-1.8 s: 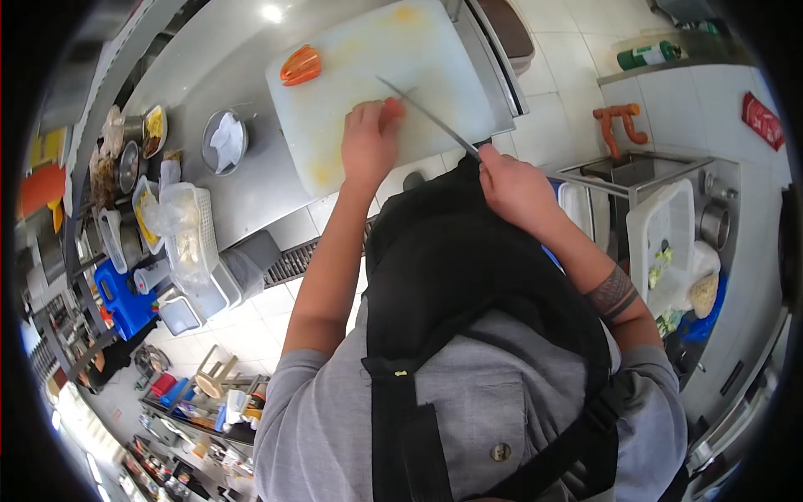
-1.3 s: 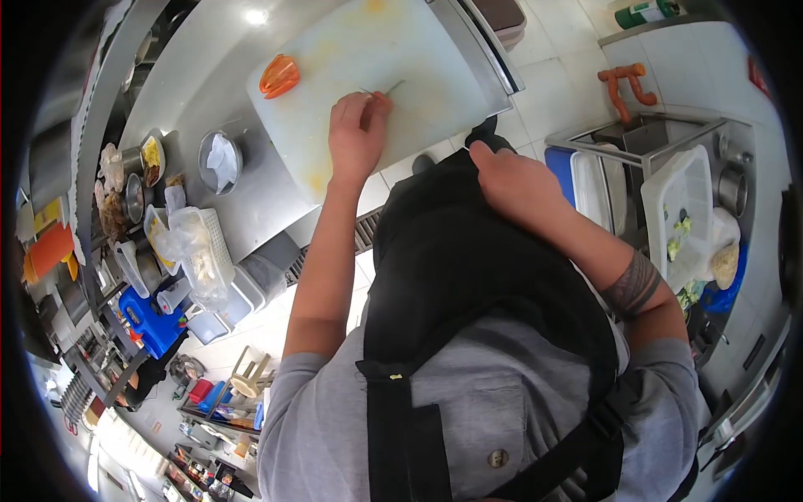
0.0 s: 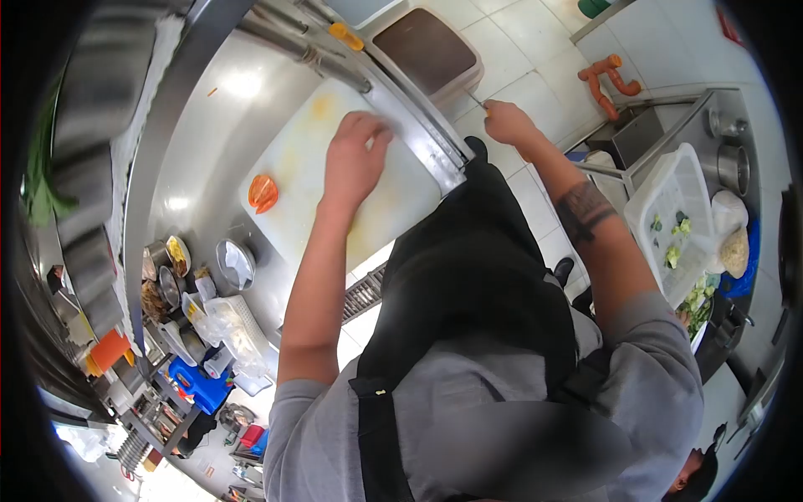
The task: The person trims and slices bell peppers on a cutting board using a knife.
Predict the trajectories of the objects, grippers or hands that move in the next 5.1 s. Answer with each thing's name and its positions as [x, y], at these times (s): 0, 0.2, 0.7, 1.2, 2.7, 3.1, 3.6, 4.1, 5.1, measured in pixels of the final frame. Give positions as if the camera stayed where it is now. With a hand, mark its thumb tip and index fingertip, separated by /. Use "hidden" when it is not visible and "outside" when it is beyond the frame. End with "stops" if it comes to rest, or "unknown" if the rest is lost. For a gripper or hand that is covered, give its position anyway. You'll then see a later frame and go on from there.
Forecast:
chef's knife with yellow handle: [477, 100] [475, 92] [502, 156] [388, 225] [429, 253] [410, 239] [411, 232] [415, 232] [393, 227]
orange-green bell pepper: hidden hidden [341, 222] [340, 214] [331, 221] [335, 219] [346, 208] stops
left hand: [385, 136]/[384, 127] [427, 72]/[426, 57] [317, 220]/[309, 205] [345, 226]/[335, 204] [321, 232]/[321, 210] [342, 224]/[329, 211] [353, 212]/[338, 204] [357, 204]/[341, 192] [359, 212]/[339, 190]
right hand: [490, 117]/[488, 108] [486, 106]/[484, 101] [508, 173]/[514, 183] [402, 232]/[418, 239] [465, 285]/[472, 274] [457, 270]/[438, 245] [466, 264]/[445, 240] [471, 263]/[453, 240] [434, 244]/[416, 222]

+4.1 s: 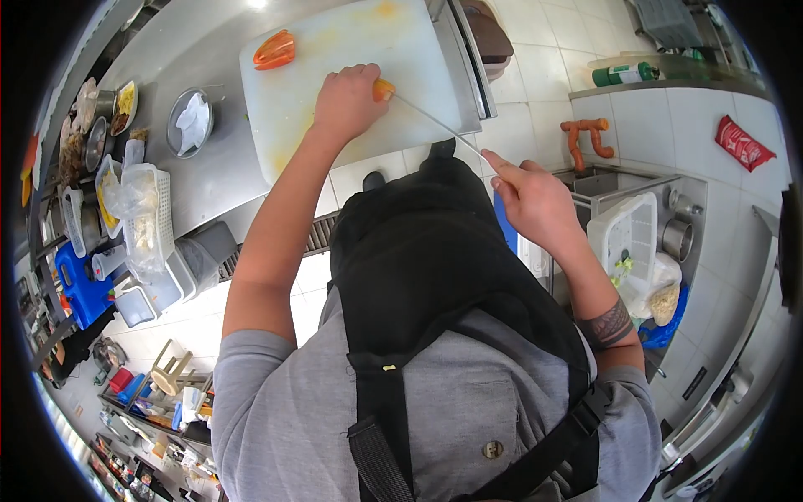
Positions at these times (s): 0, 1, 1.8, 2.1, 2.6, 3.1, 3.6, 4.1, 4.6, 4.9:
chef's knife with yellow handle: [454, 133] [431, 120] [440, 146] [437, 147] [426, 151] stops
orange-green bell pepper: [381, 90] [377, 96] [375, 92] [376, 93] [371, 90] [372, 84] [372, 88] [372, 88] [372, 88] [363, 106]
left hand: [382, 98]/[371, 80] [376, 108]/[371, 77] [360, 108]/[356, 78] [358, 106]/[358, 77] [359, 108]/[348, 78] [388, 92]/[349, 71] [321, 83]/[316, 71] [529, 90]/[543, 92] [387, 58]/[381, 47] [349, 124]/[344, 107]
right hand: [499, 182]/[488, 155] [469, 151]/[455, 127] [468, 166]/[455, 151] [465, 165]/[452, 151] [451, 172]/[440, 156] [441, 170]/[431, 152] [447, 168]/[434, 151] [452, 166]/[436, 148] [456, 164]/[441, 146] [456, 176]/[444, 159]

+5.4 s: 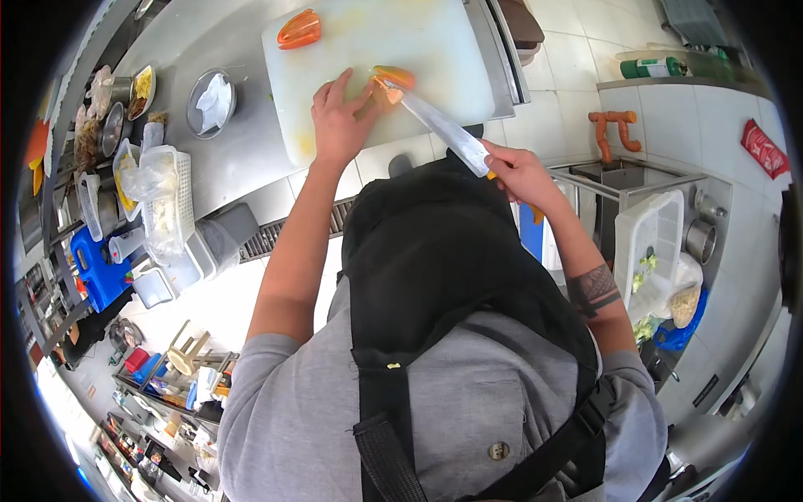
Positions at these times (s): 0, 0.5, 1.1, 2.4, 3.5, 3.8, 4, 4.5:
chef's knife with yellow handle: [459, 141] [445, 142] [446, 140] [500, 114] [386, 116] [361, 176] [351, 101] [447, 166]
orange-green bell pepper: [390, 85] [384, 85] [391, 82] [376, 60] [209, 83] [203, 100] [203, 99] [243, 86]
left hand: [378, 109]/[373, 87] [390, 100]/[372, 85] [332, 73]/[333, 66] [366, 64]/[368, 57] [227, 87]/[210, 85] [222, 105]/[206, 104] [220, 101]/[204, 98] [257, 97]/[243, 87]
right hand: [489, 160]/[477, 144] [477, 161]/[463, 143] [481, 158]/[465, 141] [534, 157]/[528, 138] [442, 139]/[420, 122] [421, 171]/[398, 166] [407, 129]/[391, 116] [487, 174]/[472, 156]

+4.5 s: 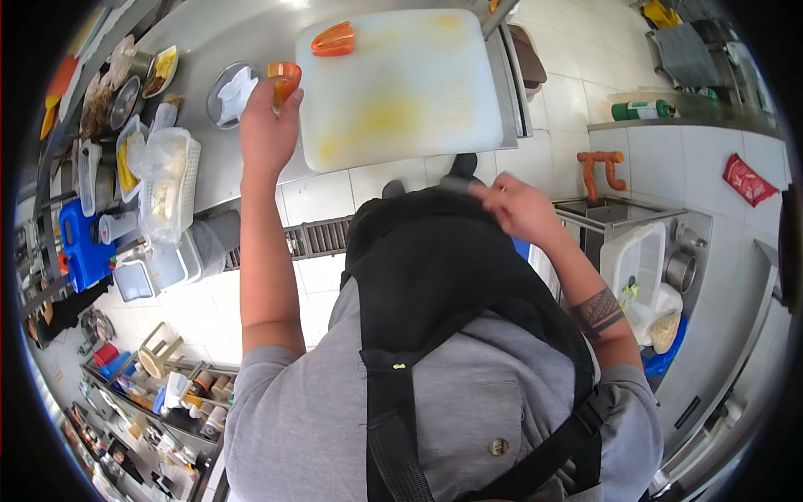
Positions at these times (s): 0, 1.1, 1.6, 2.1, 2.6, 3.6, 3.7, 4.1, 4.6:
chef's knife with yellow handle: [459, 186] [489, 152] [490, 155] [469, 140] [454, 146] [436, 135] [436, 138] [431, 137] [427, 144]
orange-green bell pepper: [284, 79] [400, 107] [412, 106] [416, 105] [422, 100] [418, 101] stops
left hand: [296, 92]/[284, 80] [365, 115]/[361, 100] [394, 99]/[387, 88] [408, 110]/[394, 104] [410, 113]/[400, 95] [407, 118]/[392, 93] [405, 118]/[391, 93] [396, 120]/[390, 98] [394, 126]/[387, 104]
right hand: [495, 196]/[483, 178] [506, 183]/[508, 196] [506, 189]/[509, 196] [494, 181]/[493, 151] [476, 178]/[472, 151] [455, 162]/[452, 137] [456, 171]/[453, 149] [450, 167]/[449, 141] [445, 172]/[441, 152]

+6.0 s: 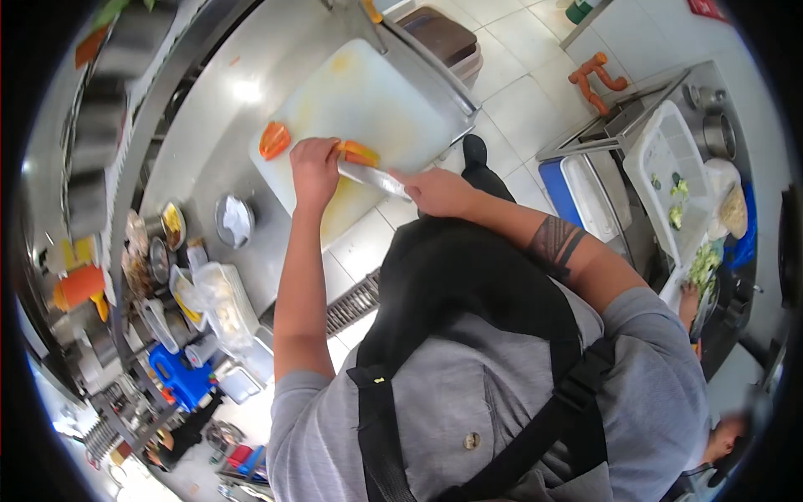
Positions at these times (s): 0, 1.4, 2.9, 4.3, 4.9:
chef's knife with yellow handle: [381, 181] [421, 162] [392, 174] [378, 184] [376, 181]
left hand: [332, 154]/[337, 142] [329, 160]/[327, 158] [353, 180]/[344, 164] [352, 167]/[343, 154] [342, 153]/[338, 143]
right hand: [412, 188]/[391, 170] [464, 181]/[443, 155] [417, 193]/[411, 178] [398, 193]/[387, 175] [402, 188]/[385, 171]

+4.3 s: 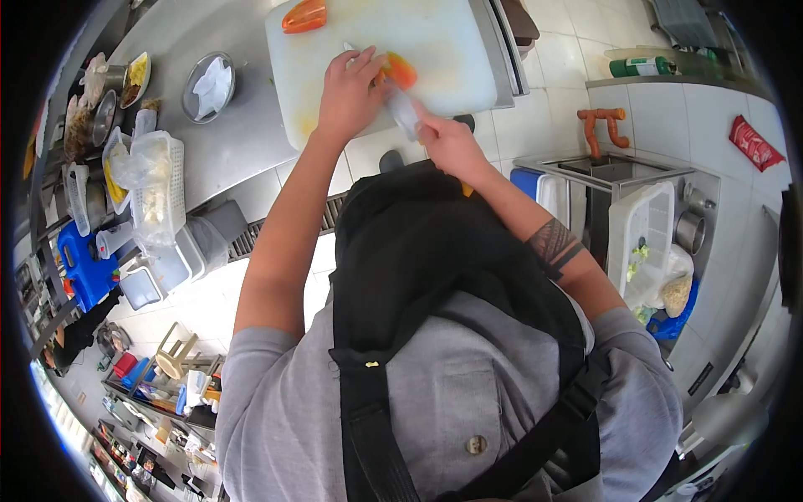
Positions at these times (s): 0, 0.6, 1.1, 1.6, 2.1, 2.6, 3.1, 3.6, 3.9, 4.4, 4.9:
chef's knife with yellow handle: [401, 110] [403, 106] [405, 109] [417, 80] [475, 64] [445, 87] [420, 93] [423, 102] [426, 112] [415, 105] [407, 105]
orange-green bell pepper: [397, 70] [399, 76] [399, 76] [399, 76] [392, 6] stops
red-orange bell pepper piece: [304, 16] [304, 16] [304, 16] [304, 16] [304, 16] [353, 55] [380, 82] [398, 78] [398, 80] stops
left hand: [387, 80]/[385, 62] [400, 57]/[402, 46] outside [324, 84]/[325, 74] [382, 27]/[391, 11] [335, 58]/[342, 39] [381, 92]/[358, 76] [378, 91]/[378, 63] [369, 96]/[370, 69] [365, 100]/[369, 76] [371, 102]/[363, 85]
right hand: [420, 129]/[414, 105] [427, 126]/[415, 101] [427, 124]/[412, 97] [446, 116]/[438, 84] [489, 106]/[494, 79] [476, 129]/[475, 94] [453, 133]/[446, 94] [451, 131]/[446, 106] [453, 145]/[448, 121] [439, 136]/[437, 113] [430, 130]/[425, 108]

